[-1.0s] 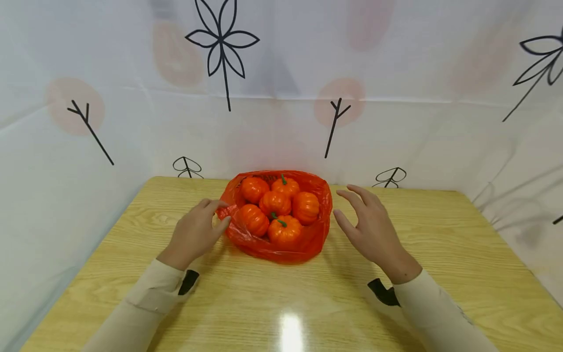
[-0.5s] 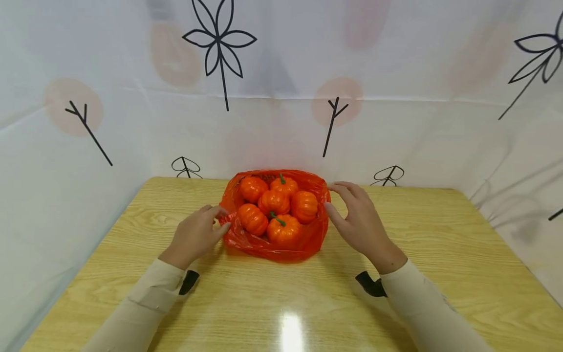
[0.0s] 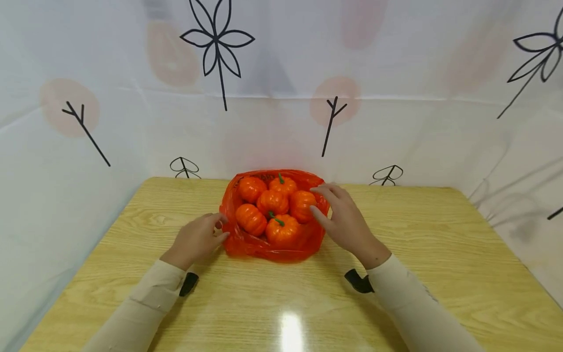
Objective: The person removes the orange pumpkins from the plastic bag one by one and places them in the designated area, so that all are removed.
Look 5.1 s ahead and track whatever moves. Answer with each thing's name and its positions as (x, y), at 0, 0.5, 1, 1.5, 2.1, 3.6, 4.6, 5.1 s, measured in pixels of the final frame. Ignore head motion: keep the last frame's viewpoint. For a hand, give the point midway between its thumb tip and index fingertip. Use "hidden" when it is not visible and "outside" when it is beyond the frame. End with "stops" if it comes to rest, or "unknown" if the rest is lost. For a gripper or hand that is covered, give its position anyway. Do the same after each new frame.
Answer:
right hand: (318, 201) (310, 204) (308, 203) (311, 204) (311, 207) (317, 208) (315, 212) (317, 216)

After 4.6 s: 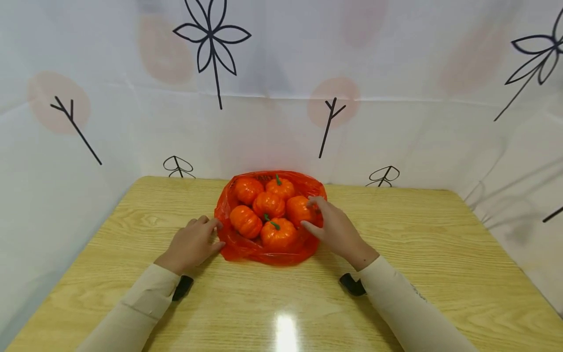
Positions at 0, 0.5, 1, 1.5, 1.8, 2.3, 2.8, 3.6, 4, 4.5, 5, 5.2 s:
small orange pumpkin: (301, 211) (301, 212) (304, 205) (318, 202) (332, 203) (341, 212) (342, 217) (345, 216) stops
right hand: (312, 215) (314, 219) (315, 209) (330, 207) (341, 209) (351, 218) (349, 221) (354, 224) (353, 223) (341, 227) (330, 229) (327, 229)

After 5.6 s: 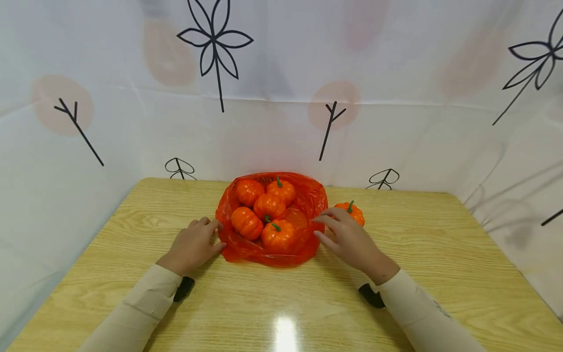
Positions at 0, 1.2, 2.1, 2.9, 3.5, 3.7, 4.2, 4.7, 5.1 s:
right hand: (322, 231) (308, 229) (287, 227) (282, 236) (284, 240) (284, 241) stops

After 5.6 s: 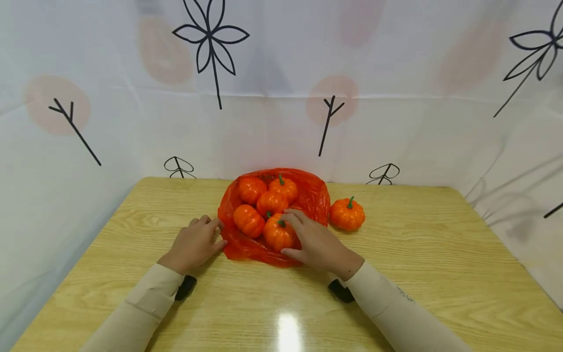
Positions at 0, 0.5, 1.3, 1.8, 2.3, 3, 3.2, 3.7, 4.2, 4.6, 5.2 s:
small orange pumpkin: (281, 232) (285, 221) (292, 215) (302, 216) (318, 217) (339, 202) (345, 200) (360, 193) (375, 190) (380, 195) (381, 200)
right hand: (288, 237) (294, 228) (302, 222) (311, 223) (325, 223) (348, 208) (353, 206) (369, 197) (384, 190) (390, 193) (389, 198)

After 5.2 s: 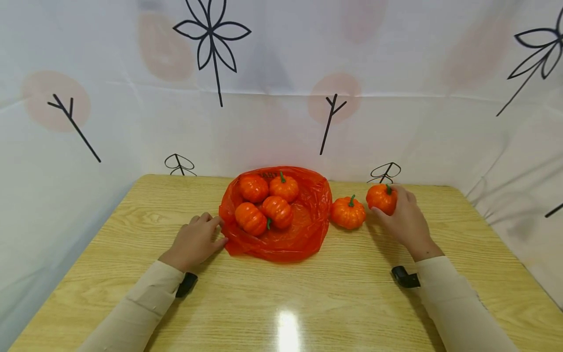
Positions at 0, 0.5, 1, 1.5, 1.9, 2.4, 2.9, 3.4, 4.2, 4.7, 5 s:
right hand: (390, 197) (388, 203) (386, 208) (385, 209) (385, 204) (385, 195) (362, 201) (345, 203) (325, 205) (309, 206) (297, 208)

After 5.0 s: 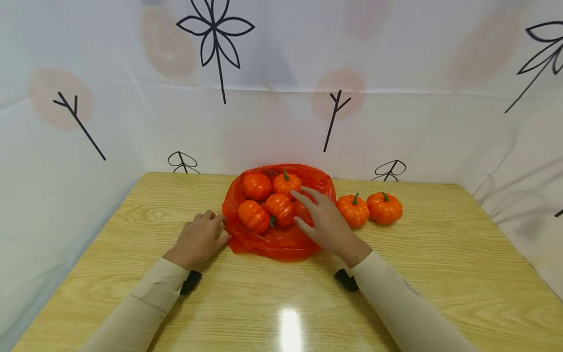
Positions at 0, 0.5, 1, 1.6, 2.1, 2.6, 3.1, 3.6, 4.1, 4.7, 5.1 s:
small orange pumpkin: (280, 209) (280, 209) (280, 209) (287, 209) (292, 202) (300, 201) (310, 201) (320, 203) (331, 201) (353, 195) (374, 187)
right hand: (300, 206) (285, 211) (285, 214) (294, 212) (301, 201) (311, 203) (322, 204) (333, 206) (346, 205) (369, 195) (390, 186)

